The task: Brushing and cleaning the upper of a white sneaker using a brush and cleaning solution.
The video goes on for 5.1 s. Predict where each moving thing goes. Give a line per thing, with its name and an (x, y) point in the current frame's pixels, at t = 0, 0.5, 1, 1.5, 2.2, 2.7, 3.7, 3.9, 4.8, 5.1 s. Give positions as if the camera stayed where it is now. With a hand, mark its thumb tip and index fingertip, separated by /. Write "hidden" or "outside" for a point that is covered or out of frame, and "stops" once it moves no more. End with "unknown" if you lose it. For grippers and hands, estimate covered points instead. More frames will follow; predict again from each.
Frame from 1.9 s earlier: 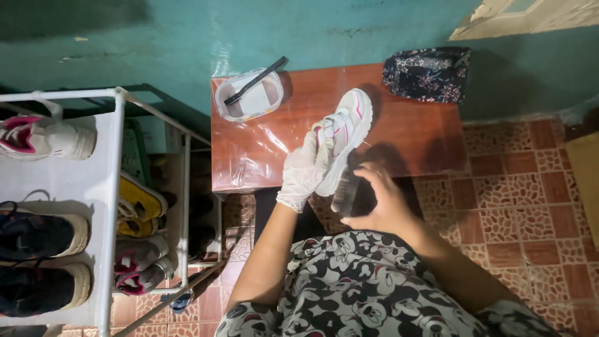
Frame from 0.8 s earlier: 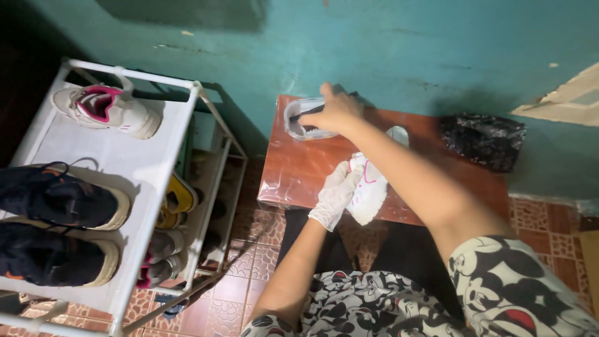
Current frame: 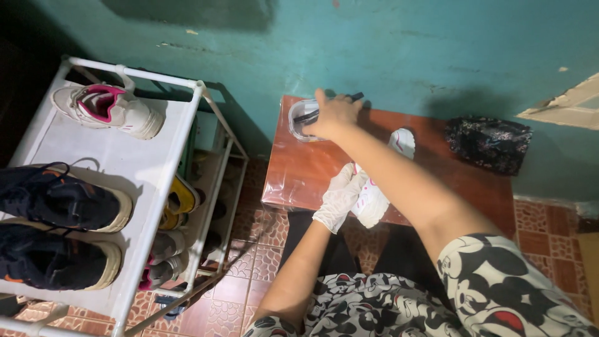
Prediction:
white sneaker with pink trim: (374, 190) (380, 180) (380, 179) (380, 179) (382, 181) (381, 180) (424, 185) (421, 181) (414, 187) (414, 186)
dark block scrub brush: (311, 119) (335, 115) (342, 112) (345, 113) (349, 115) (347, 118) (437, 214) (433, 220) (425, 223) (425, 219)
left hand: (370, 172)/(365, 179) (373, 167)/(369, 173) (371, 168)/(367, 176) (371, 167)/(367, 174) (374, 169)/(369, 178) (373, 167)/(368, 175) (420, 206)/(412, 191) (409, 201)/(401, 187) (394, 197)/(387, 183) (392, 198)/(386, 183)
right hand: (299, 130)/(321, 103) (323, 113)/(353, 88) (338, 104)/(362, 89) (347, 100)/(368, 91) (352, 100)/(371, 93) (349, 105)/(368, 96) (422, 237)/(465, 204) (412, 240)/(452, 207) (402, 244)/(438, 204) (404, 236)/(440, 200)

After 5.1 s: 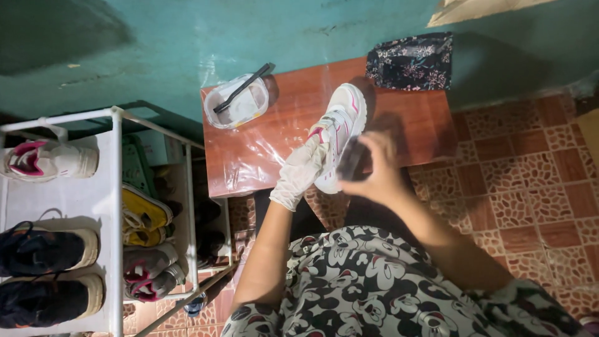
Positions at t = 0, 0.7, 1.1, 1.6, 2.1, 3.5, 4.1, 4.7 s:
dark block scrub brush: (352, 160) (344, 162) (344, 160) (346, 166) (348, 160) (347, 152) (342, 144) (342, 150)
left hand: (320, 150)/(316, 137) (323, 148)/(321, 139) (326, 149)/(324, 140) (333, 141)/(339, 148) (330, 143)/(335, 140) (333, 156)/(332, 136) (327, 146)/(331, 140) (326, 144)/(332, 140)
right hand: (340, 182)/(358, 138) (335, 188)/(350, 141) (336, 186)/(345, 144) (341, 190)/(335, 151) (348, 189)/(338, 145) (352, 180)/(335, 132) (348, 172)/(333, 118) (346, 179)/(332, 126)

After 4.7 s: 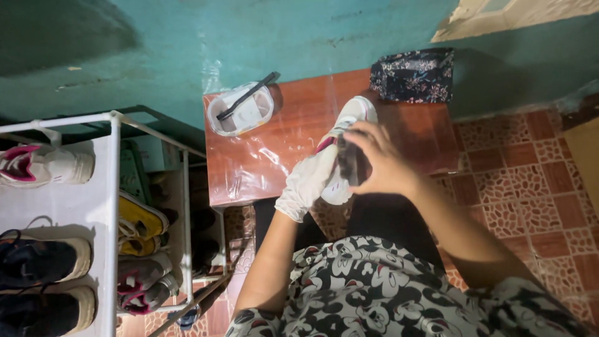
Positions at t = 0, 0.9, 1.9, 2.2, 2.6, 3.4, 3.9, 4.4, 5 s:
dark block scrub brush: (350, 161) (378, 150) (392, 162) (365, 162) (362, 171) (360, 164) (349, 179) (346, 179) (355, 178)
left hand: (335, 154)/(339, 150) (344, 159)/(345, 159) (341, 179)/(340, 165) (346, 184)/(347, 154) (350, 185)/(348, 154) (351, 186)/(349, 155) (338, 177)/(333, 146) (329, 189)/(326, 150) (349, 182)/(336, 147)
right hand: (353, 190)/(342, 137) (368, 177)/(401, 117) (378, 194)/(415, 146) (360, 187)/(372, 146) (356, 194)/(360, 163) (352, 188)/(364, 150) (346, 209)/(340, 162) (344, 209)/(334, 160) (348, 207)/(345, 157)

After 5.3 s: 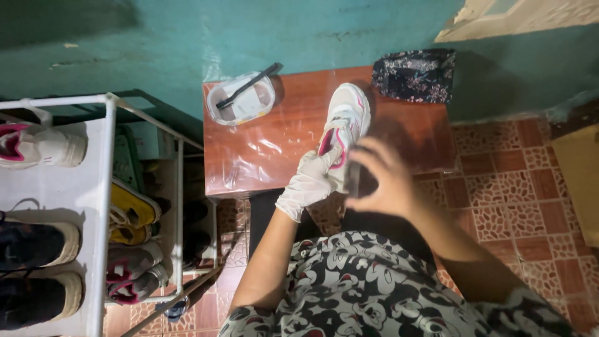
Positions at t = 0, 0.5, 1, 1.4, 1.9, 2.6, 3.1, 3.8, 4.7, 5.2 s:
white sneaker with pink trim: (344, 130) (346, 130) (344, 131) (342, 131) (339, 134) (338, 134) (339, 134) (333, 134) (335, 136) (338, 135)
dark block scrub brush: (355, 174) (361, 166) (355, 184) (361, 162) (355, 186) (360, 168) (362, 183) (354, 180) (353, 173) (349, 187)
left hand: (355, 145)/(328, 146) (347, 150)/(324, 154) (354, 168)/(324, 146) (343, 187)/(339, 149) (349, 161)/(325, 155) (325, 182)/(330, 153) (323, 182)/(330, 152) (323, 186)/(320, 152) (322, 184)/(320, 151) (318, 179)/(325, 150)
right hand: (347, 202)/(347, 154) (355, 191)/(357, 143) (352, 215)/(341, 165) (354, 189)/(360, 137) (351, 217)/(345, 165) (353, 194)/(365, 142) (357, 215)/(358, 160) (341, 205)/(360, 176) (349, 200)/(358, 158) (341, 214)/(349, 168)

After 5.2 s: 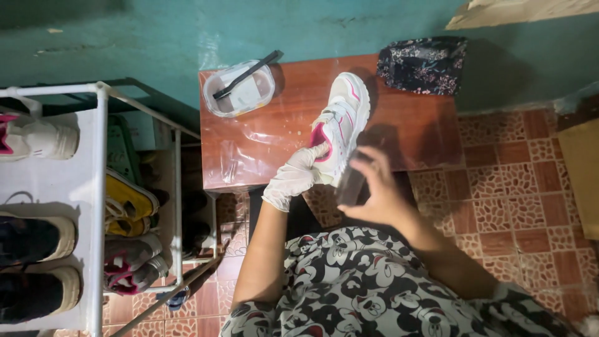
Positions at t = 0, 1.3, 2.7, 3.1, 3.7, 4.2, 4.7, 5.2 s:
dark block scrub brush: (351, 182) (353, 169) (348, 156) (347, 144) (354, 154) (353, 175) (354, 176) (365, 156)
left hand: (319, 172)/(327, 142) (321, 173)/(329, 147) (321, 172)/(326, 145) (333, 167)/(329, 140) (346, 150)/(324, 146) (340, 140)/(322, 142) (345, 148)/(333, 141) (345, 161)/(328, 143)
right hand: (342, 208)/(352, 162) (344, 201)/(360, 144) (337, 187)/(354, 128) (337, 177)/(348, 114) (347, 185)/(360, 124) (349, 204)/(345, 149) (349, 204)/(355, 151) (355, 185)/(371, 127)

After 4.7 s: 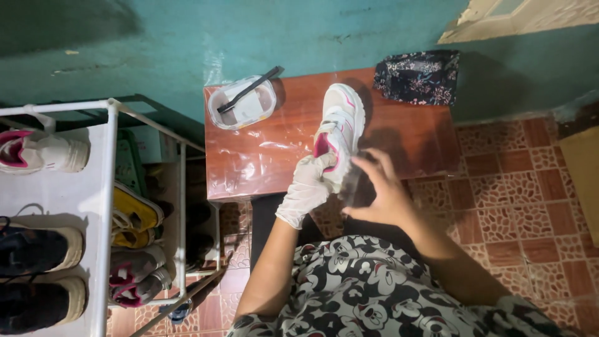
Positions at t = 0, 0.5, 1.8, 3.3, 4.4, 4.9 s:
dark block scrub brush: (354, 184) (364, 165) (365, 187) (358, 170) (360, 171) (351, 182)
left hand: (345, 158)/(333, 151) (345, 170)/(328, 153) (331, 171)/(327, 149) (323, 180)/(322, 155) (327, 181)/(333, 154) (331, 181)/(338, 154)
right hand: (349, 212)/(354, 160) (355, 193)/(369, 136) (365, 217)/(360, 163) (350, 197)/(364, 160) (350, 199)/(372, 147) (344, 212)/(355, 159)

